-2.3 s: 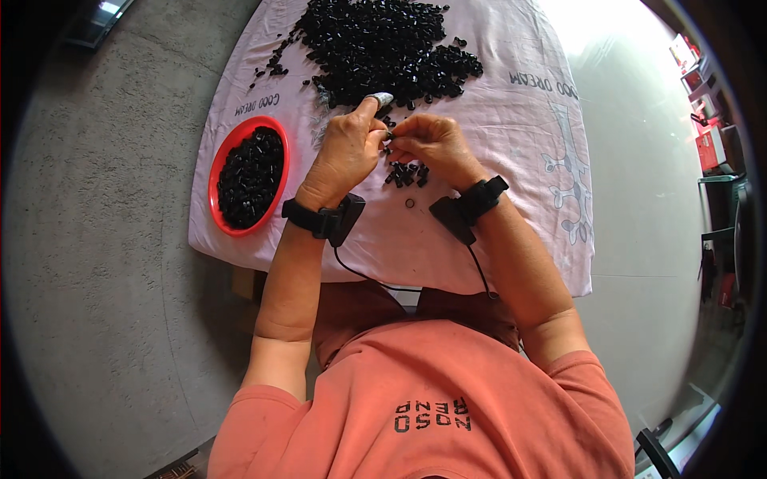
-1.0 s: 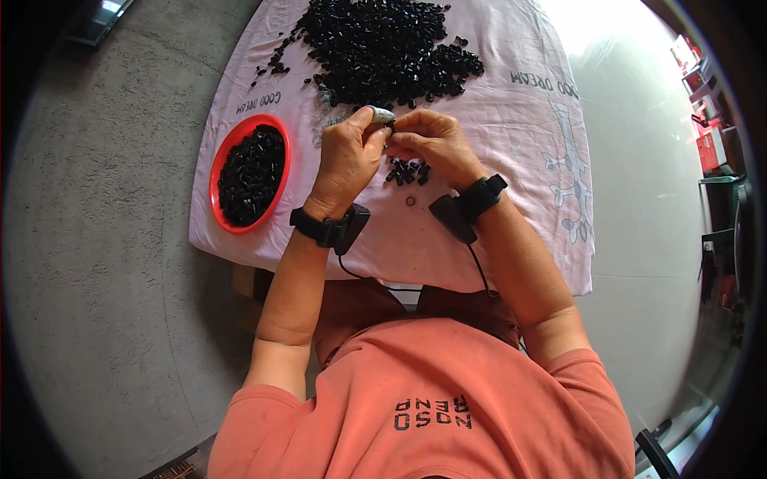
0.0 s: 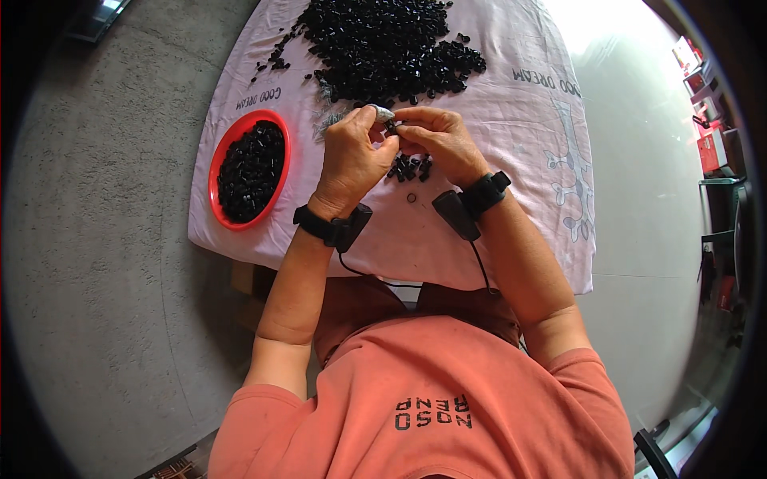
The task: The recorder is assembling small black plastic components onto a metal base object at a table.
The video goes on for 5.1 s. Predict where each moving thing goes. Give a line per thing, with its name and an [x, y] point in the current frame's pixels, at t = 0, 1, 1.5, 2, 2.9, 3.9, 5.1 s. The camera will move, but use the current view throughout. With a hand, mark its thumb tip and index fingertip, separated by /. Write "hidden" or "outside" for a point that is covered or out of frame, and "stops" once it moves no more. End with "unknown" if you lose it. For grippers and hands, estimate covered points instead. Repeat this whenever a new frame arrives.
small black plastic clip: [391, 126] [393, 126] [300, 144] [236, 164] hidden hidden hidden
left hand: [390, 135]/[386, 121] [390, 133]/[390, 122] [329, 134]/[325, 129] [245, 158]/[236, 152] [356, 120]/[361, 115] [387, 127]/[390, 120] [390, 128]/[396, 128]
right hand: [401, 126]/[392, 117] [404, 125]/[392, 117] [434, 99]/[420, 93] [439, 96]/[428, 93] [437, 96]/[432, 89] [447, 95]/[438, 88] [399, 134]/[396, 125]

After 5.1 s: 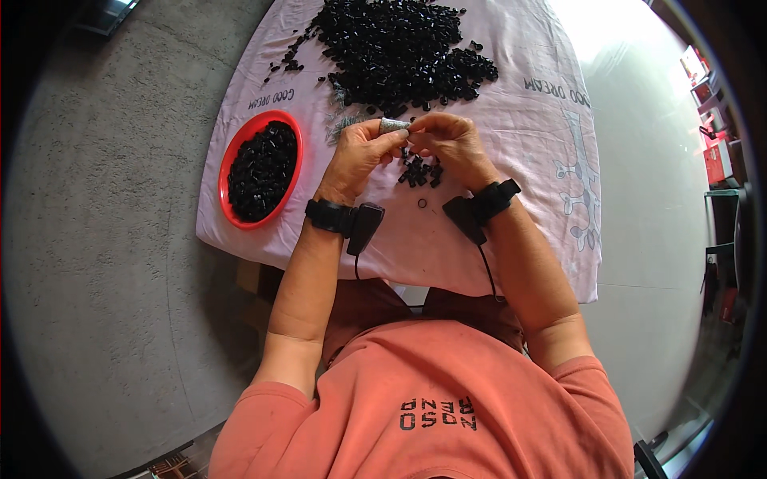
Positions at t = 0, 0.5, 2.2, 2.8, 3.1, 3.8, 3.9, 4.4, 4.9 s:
small black plastic clip piece: [407, 132] [412, 128] [423, 118] [412, 126] [405, 132] [406, 131] [407, 132] [411, 131] [461, 98]
left hand: [402, 133]/[408, 133] [382, 123]/[388, 128] [369, 131]/[374, 124] [380, 128]/[386, 124] [401, 122]/[403, 119] [400, 126]/[399, 122] [402, 126]/[401, 123] [405, 131]/[404, 130] [403, 106]/[408, 100]
right hand: [411, 139]/[408, 130] [419, 126]/[417, 124] [429, 119]/[421, 114] [419, 128]/[410, 125] [414, 134]/[405, 130] [415, 132]/[405, 131] [415, 132]/[406, 131] [419, 130]/[410, 133] [468, 97]/[460, 94]

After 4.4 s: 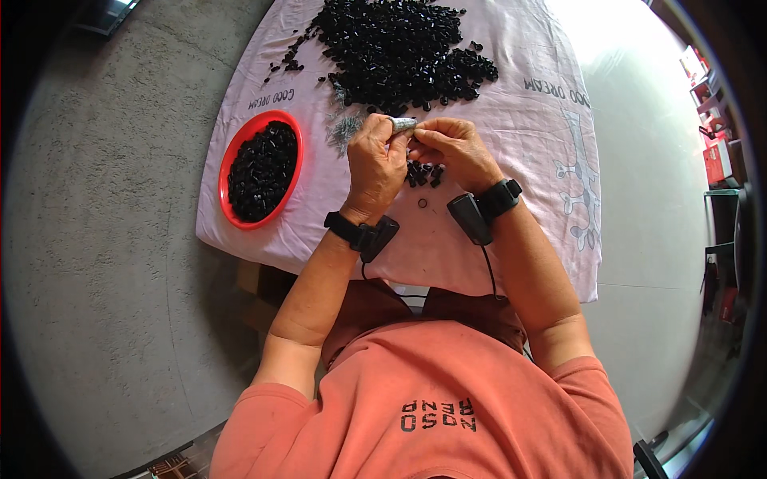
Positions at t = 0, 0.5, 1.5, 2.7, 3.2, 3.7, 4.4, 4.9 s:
small black plastic clip piece: [412, 131] [461, 98] [451, 101] [446, 101] [423, 116] [420, 117] [418, 122] [417, 125]
left hand: [406, 131]/[405, 130] [403, 107]/[409, 100] [412, 111]/[415, 107] [418, 121]/[417, 114] [412, 108]/[416, 101] [412, 112]/[417, 105] [411, 116]/[413, 111] [414, 122]/[419, 114]
right hand: [420, 130]/[411, 133] [468, 97]/[460, 94] [463, 98]/[454, 96] [455, 100]/[446, 99] [430, 115]/[423, 116] [428, 117]/[420, 116] [424, 122]/[424, 114] [422, 127]/[427, 117]

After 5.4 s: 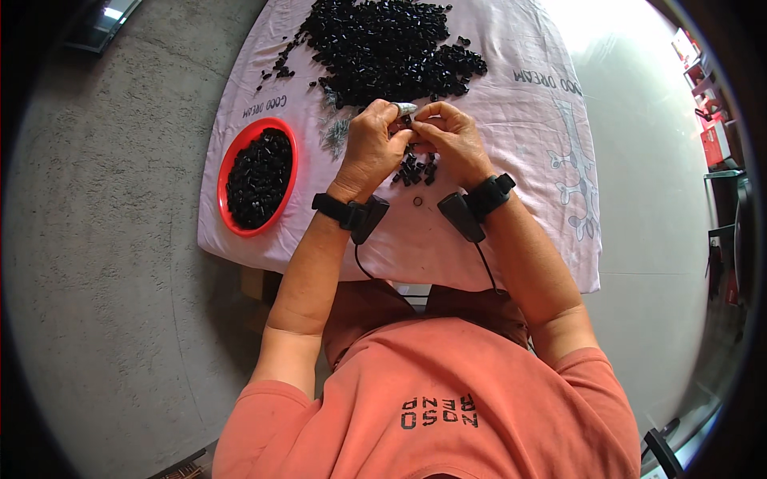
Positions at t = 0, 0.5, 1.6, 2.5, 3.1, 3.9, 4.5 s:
left hand: [408, 131]/[408, 115] [401, 126]/[404, 113] [400, 121]/[405, 112] [254, 167]/[246, 162] [399, 114]/[405, 103] [392, 120]/[397, 111] [399, 129]/[401, 123]
right hand: [416, 122]/[416, 117] [413, 119]/[402, 109] [412, 121]/[402, 104] [469, 93]/[462, 85] [457, 94]/[456, 79] [447, 99]/[443, 87] [451, 96]/[441, 95]

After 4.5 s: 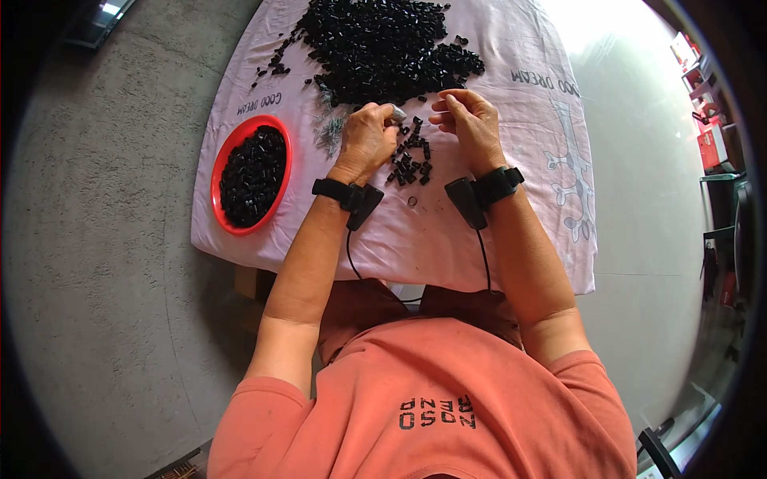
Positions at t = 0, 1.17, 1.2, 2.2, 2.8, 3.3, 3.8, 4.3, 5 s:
small black plastic clip piece: [394, 123] [421, 107] [421, 108] [413, 117] [400, 127] [395, 133] [398, 130] [430, 103] [428, 102]
left hand: [395, 128]/[397, 121] [327, 140]/[326, 135] [328, 143]/[327, 138] [349, 148]/[348, 145] [375, 128]/[379, 121] [391, 122]/[394, 119] [393, 125]/[395, 120] [402, 100]/[406, 97] [418, 118]/[411, 113]
right hand: [448, 95]/[438, 94] [425, 108]/[420, 108] [425, 109]/[420, 108] [416, 119]/[408, 114] [405, 129]/[401, 125] [401, 136]/[395, 131] [404, 130]/[397, 128] [438, 103]/[430, 103] [435, 103]/[429, 103]

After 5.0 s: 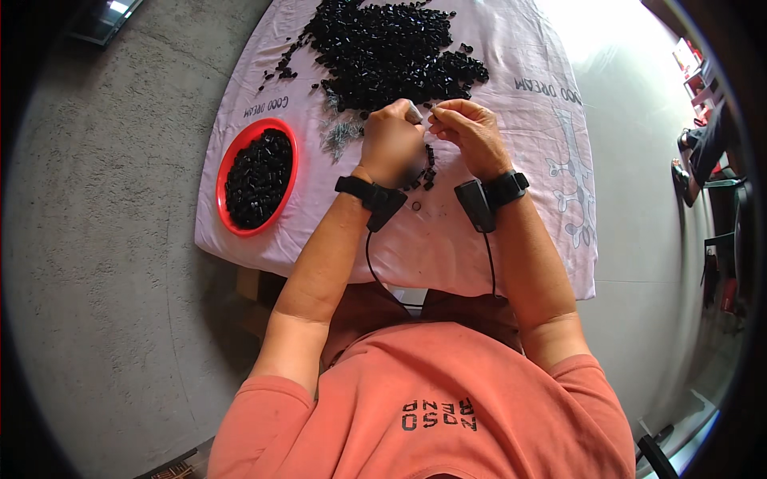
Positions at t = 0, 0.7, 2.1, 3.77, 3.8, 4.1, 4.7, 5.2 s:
small black plastic clip piece: [433, 109] [420, 118] [413, 127] hidden hidden hidden hidden hidden
left hand: [423, 124]/[416, 120] [416, 117]/[417, 114] [410, 123]/[412, 120] [290, 147]/[281, 144] [284, 152]/[274, 149] [267, 172]/[258, 169] [377, 138]/[380, 133] [380, 137]/[377, 134]
right hand: [440, 110]/[434, 110] [425, 120]/[419, 120] [421, 126]/[419, 122] [458, 96]/[449, 92] [458, 97]/[449, 92] [458, 98]/[449, 93] [431, 116]/[422, 107] [423, 120]/[416, 116]

